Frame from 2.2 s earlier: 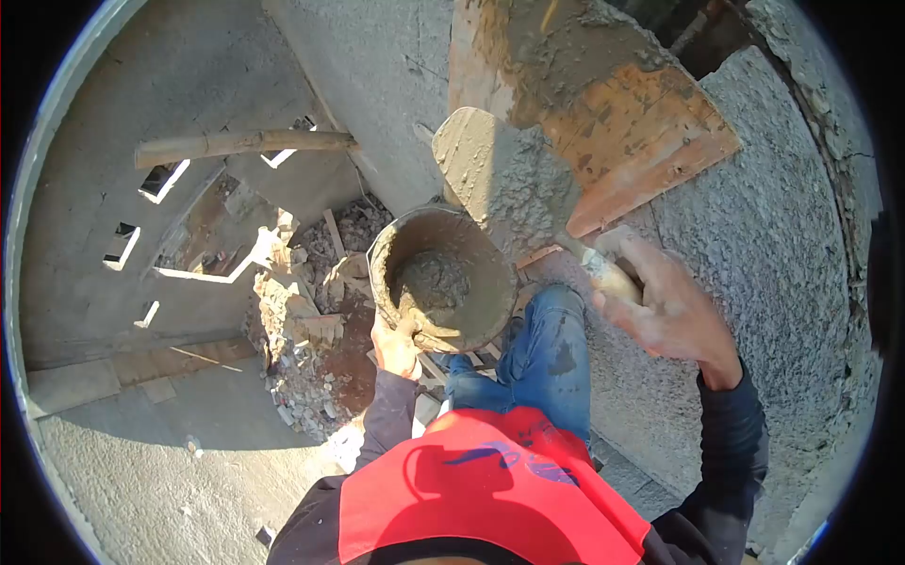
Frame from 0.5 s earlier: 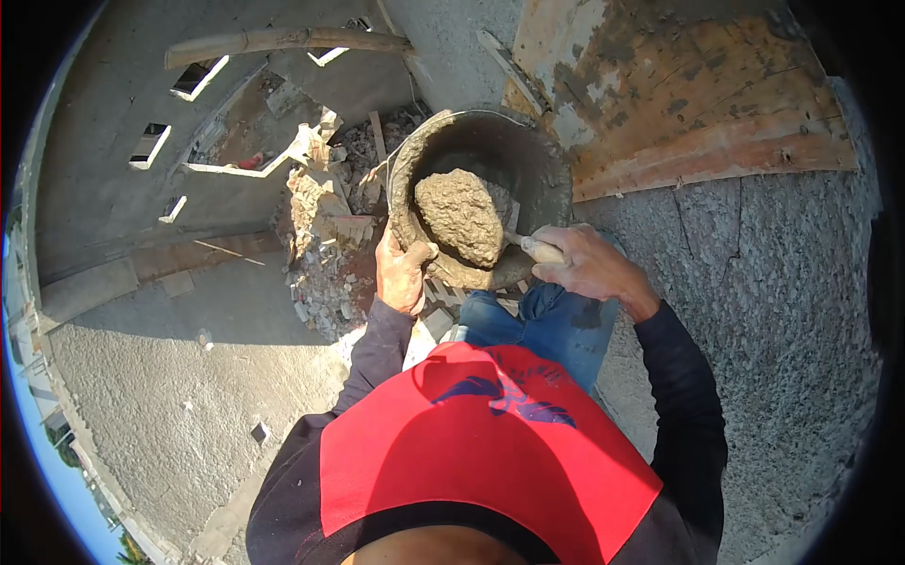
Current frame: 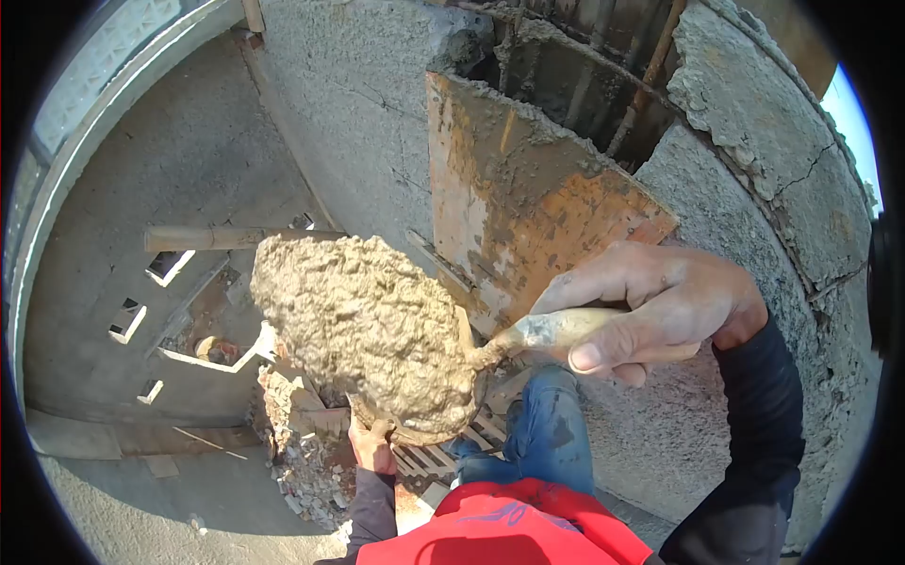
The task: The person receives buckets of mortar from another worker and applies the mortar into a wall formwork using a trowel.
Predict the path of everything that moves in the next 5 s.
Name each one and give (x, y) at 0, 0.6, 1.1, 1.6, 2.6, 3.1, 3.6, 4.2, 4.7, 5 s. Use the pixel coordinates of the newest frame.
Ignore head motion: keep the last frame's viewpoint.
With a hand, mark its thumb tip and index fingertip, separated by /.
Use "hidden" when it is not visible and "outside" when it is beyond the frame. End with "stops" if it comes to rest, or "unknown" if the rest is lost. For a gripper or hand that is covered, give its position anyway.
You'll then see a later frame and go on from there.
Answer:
wooden-handled steel trowel: (431, 353) (483, 350) (424, 365) (456, 312) (438, 375) (625, 192) (414, 349) (424, 351) (421, 357) (412, 377)
mortar-coated bucket: (424, 403) (443, 365) (432, 353) (424, 348) (423, 337) (419, 370) (416, 348) (407, 342) (408, 347) (413, 359)
left hand: (391, 426)/(379, 400) (414, 406)/(402, 378) (408, 395)/(395, 369) (413, 390)/(390, 361) (386, 401)/(373, 378) (391, 413)/(378, 388) (395, 390)/(382, 368) (394, 388)/(375, 367) (384, 399)/(363, 370) (378, 404)/(363, 378)
right hand: (578, 350)/(554, 352) (524, 376)/(523, 364) (451, 386)/(443, 381) (468, 335)/(462, 323) (516, 410)/(494, 379) (727, 252)/(672, 236) (443, 385)/(426, 367) (441, 386)/(435, 372) (447, 365)/(439, 352) (453, 399)/(436, 392)

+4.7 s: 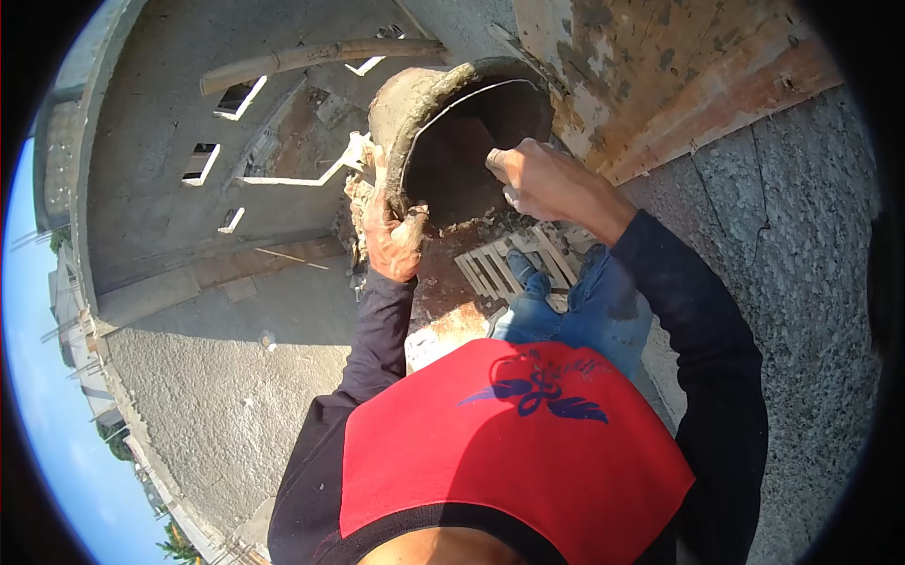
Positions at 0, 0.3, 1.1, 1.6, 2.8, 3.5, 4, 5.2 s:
wooden-handled steel trowel: (474, 158) (462, 184) hidden hidden hidden (515, 262) (489, 177) (536, 202)
mortar-coated bucket: (460, 144) (465, 160) (476, 206) (474, 220) (456, 243) (450, 291) (369, 223) hidden
left hand: (419, 206)/(399, 169) (410, 212)/(398, 179) (452, 230)/(436, 214) (452, 247)/(438, 226) (442, 273)/(429, 261) (427, 299)/(416, 308) (384, 258)/(373, 254) (508, 308)/(495, 302)
right hand: (506, 174)/(499, 156) (507, 221)/(491, 207) unknown

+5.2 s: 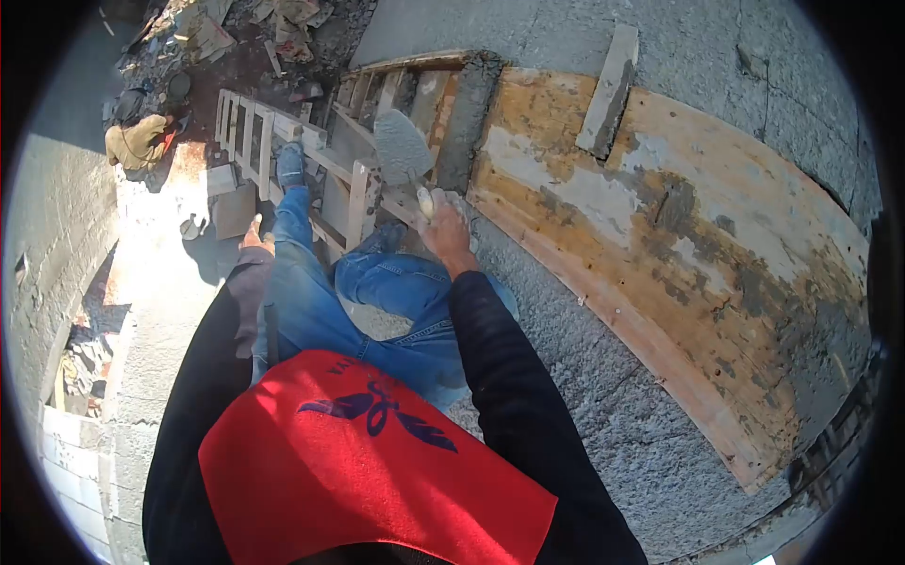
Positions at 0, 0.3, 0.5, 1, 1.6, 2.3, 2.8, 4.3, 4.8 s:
wooden-handled steel trowel: (409, 161) (403, 173) (401, 157) (371, 163) (350, 179) (456, 113) (432, 124) (471, 110) (500, 209)
mortar-coated bucket: hidden hidden hidden hidden hidden (172, 124) (172, 124) (263, 179) (398, 231)
left hand: (269, 236)/(256, 216) (270, 240)/(261, 227) (261, 221)/(255, 212) (267, 178)/(264, 168) (260, 168)/(257, 158) (280, 169)/(278, 165) (265, 164)/(260, 160) (243, 198)/(242, 218) (411, 276)/(383, 264)
right hand: (418, 213)/(434, 197) (430, 213)/(435, 194) (425, 198)/(430, 181) (397, 195)/(402, 181) (375, 221)/(386, 199) (450, 159)/(466, 156) (434, 165)/(445, 167) (464, 153)/(476, 144) (470, 281)/(483, 266)

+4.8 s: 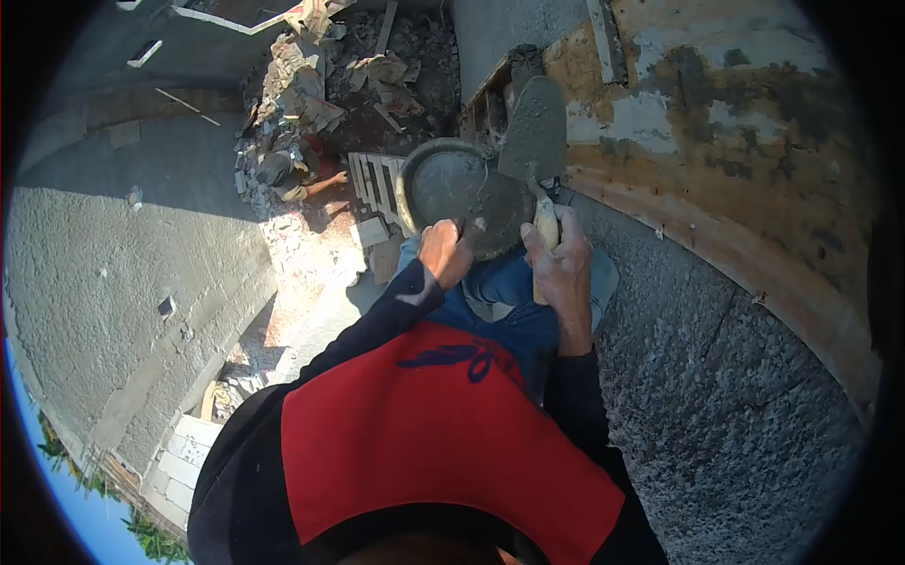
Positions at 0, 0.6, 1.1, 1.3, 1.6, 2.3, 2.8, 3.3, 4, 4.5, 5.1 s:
wooden-handled steel trowel: (536, 155) (539, 183) (534, 151) (533, 145) (504, 128) (525, 198) (460, 217) (473, 250) hidden (560, 225) (450, 242)
mortar-coated bucket: (455, 198) (476, 197) (462, 200) (465, 202) (466, 199) (468, 197) (434, 197) (418, 209) (446, 194) (445, 195) (434, 203)
left hand: (483, 240)/(461, 236) (518, 240)/(510, 234) (479, 244)/(438, 193) (451, 240)/(415, 205) (454, 245)/(436, 206) (446, 227)/(443, 213) (406, 233)/(400, 200) (372, 257)/(370, 230) (395, 221)/(408, 193) (388, 228)/(399, 196) (384, 248)/(382, 200)
right hand: (527, 228)/(544, 215) (528, 229)/(539, 220) (524, 182)/(519, 180) (524, 176)/(518, 175) (493, 155)/(489, 152) (536, 216)/(544, 209) (463, 243)/(471, 229) (529, 303)/(541, 276) unknown

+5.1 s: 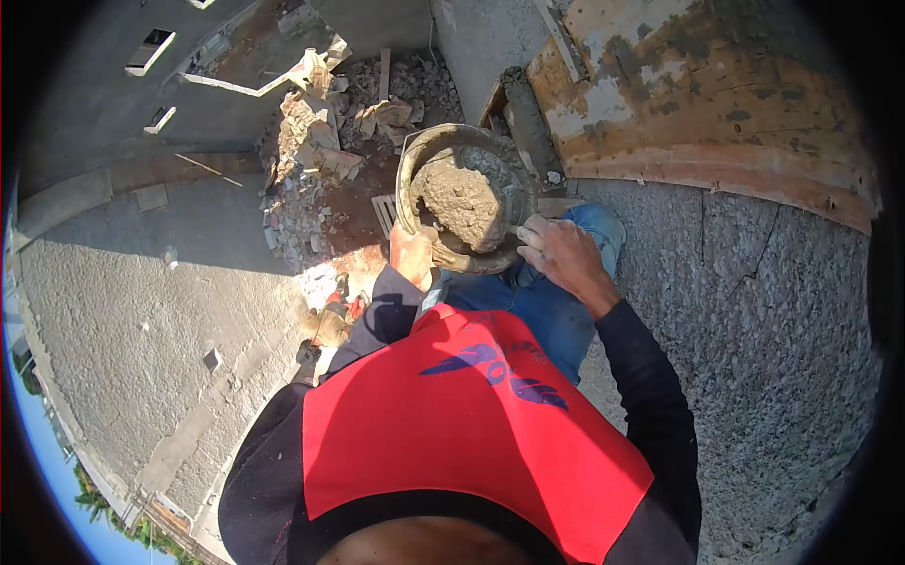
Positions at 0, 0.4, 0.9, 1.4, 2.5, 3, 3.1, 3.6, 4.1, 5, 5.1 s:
wooden-handled steel trowel: (484, 216) (603, 346) hidden (500, 195) hidden (698, 109) (565, 163) (465, 212) (565, 257) (573, 170) (535, 179)
mortar-coated bucket: (465, 198) (479, 145) (458, 191) (463, 191) (473, 191) (471, 186) (469, 186) (455, 188) (476, 148) (475, 184) (470, 184)
left hand: (433, 235)/(426, 200) (433, 220)/(436, 195) (423, 215)/(420, 188) (438, 227)/(434, 192) (434, 219)/(436, 189) (433, 214)/(426, 178) (429, 215)/(425, 180) (434, 221)/(427, 185) (438, 209)/(438, 178) (439, 207)/(434, 180) (442, 213)/(435, 180)
right hand: (527, 247)/(535, 235) (713, 436)/(732, 382) unknown

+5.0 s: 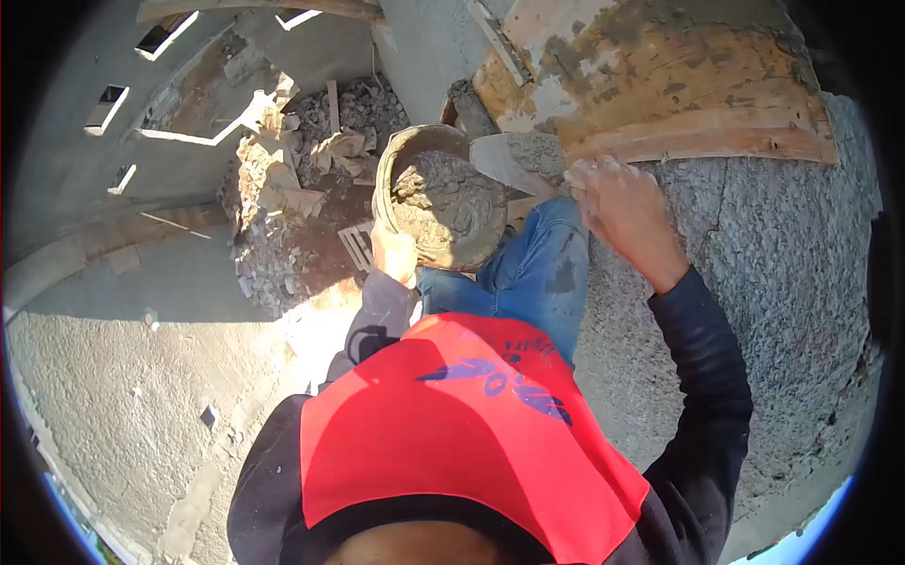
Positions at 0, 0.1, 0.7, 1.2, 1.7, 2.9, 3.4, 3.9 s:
wooden-handled steel trowel: (530, 167) (496, 182) (468, 229) (809, 286) (777, 72) (600, 239) hidden (489, 146)
mortar-coated bucket: (440, 198) (436, 198) (444, 211) (439, 225) (446, 196) (447, 174) (434, 193) (407, 197)
left hand: (409, 225)/(400, 200) (414, 230)/(403, 200) (411, 250)/(401, 218) (405, 223)/(400, 190) (412, 218)/(398, 182) (409, 224)/(404, 187) (394, 225)/(392, 191) (376, 233)/(364, 208)
right hand: (585, 185)/(592, 183) (534, 200)/(539, 198) (517, 252)/(521, 237) (858, 389)/(832, 314) (854, 218)/(840, 190) (707, 344)/(698, 293) unknown

